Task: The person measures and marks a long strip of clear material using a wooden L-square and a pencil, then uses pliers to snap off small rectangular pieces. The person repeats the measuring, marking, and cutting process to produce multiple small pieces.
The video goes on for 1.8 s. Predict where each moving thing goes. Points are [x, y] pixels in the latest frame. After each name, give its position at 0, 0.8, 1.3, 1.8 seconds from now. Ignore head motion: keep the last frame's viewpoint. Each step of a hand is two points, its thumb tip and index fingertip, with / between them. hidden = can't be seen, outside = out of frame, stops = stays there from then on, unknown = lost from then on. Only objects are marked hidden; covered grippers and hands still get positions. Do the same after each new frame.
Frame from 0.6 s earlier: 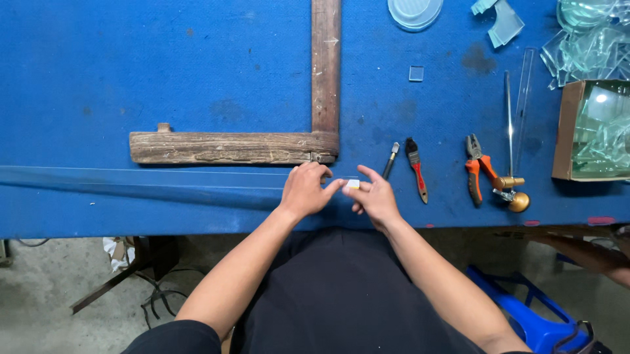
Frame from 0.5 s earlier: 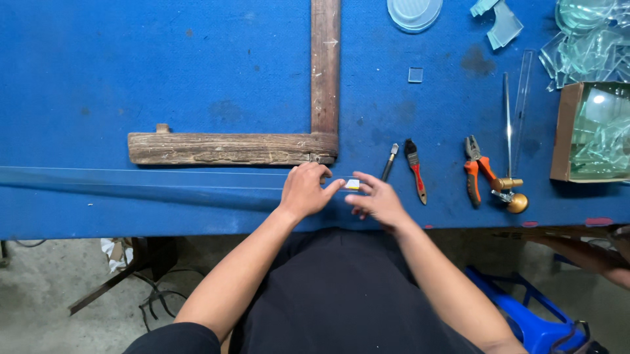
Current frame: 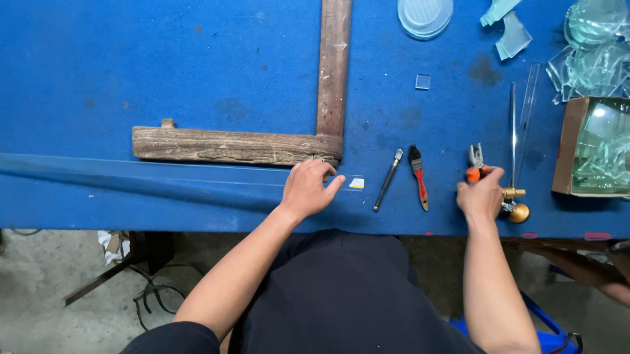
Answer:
orange-handled pliers: [478, 174] [409, 184] [394, 194] [388, 194]
right hand: [463, 187]/[488, 171] [419, 206]/[392, 168] [417, 205]/[384, 186] [409, 204]/[388, 194]

